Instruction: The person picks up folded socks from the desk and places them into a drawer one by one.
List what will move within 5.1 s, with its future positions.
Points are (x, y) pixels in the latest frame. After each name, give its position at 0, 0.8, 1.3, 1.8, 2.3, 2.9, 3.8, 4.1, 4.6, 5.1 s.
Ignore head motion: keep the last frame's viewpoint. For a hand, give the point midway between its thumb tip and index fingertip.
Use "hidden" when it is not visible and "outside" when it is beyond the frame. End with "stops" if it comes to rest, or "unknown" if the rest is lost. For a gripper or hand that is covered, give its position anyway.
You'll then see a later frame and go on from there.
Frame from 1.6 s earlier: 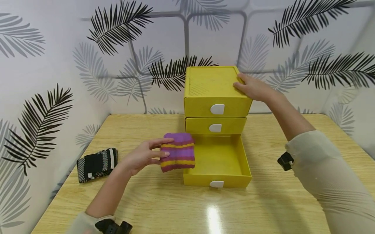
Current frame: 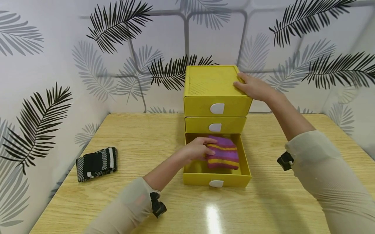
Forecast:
purple socks with orange stripes: (223, 153) (229, 158) stops
black and white patterned socks: (97, 164) (97, 164) (97, 164) (97, 164) (97, 164) (100, 167) (117, 166) (120, 164) (126, 160) (139, 152)
left hand: (215, 145) (220, 154) (215, 149) (171, 137) (122, 149) (112, 157) (122, 159) (124, 157) (130, 152) (139, 144)

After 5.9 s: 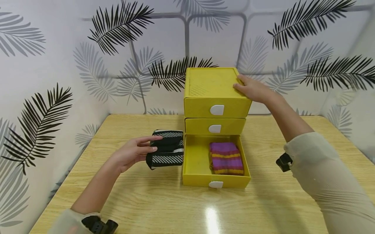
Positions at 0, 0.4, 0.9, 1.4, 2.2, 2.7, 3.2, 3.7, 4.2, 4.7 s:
black and white patterned socks: (166, 149) (178, 149) (199, 153) (204, 156) (204, 158) (200, 152) stops
yellow drawer with white handle: (216, 179) (216, 179) (216, 179) (216, 179) (216, 179) (216, 179) (216, 179) (216, 178) (214, 164) (214, 154)
left hand: (162, 141) (173, 140) (192, 144) (200, 149) (198, 153) (217, 163) (224, 184) (218, 174) (217, 161) (217, 152)

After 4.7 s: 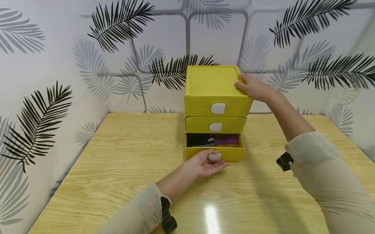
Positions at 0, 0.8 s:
yellow drawer with white handle: (215, 153) (213, 139)
left hand: (218, 151) (215, 139)

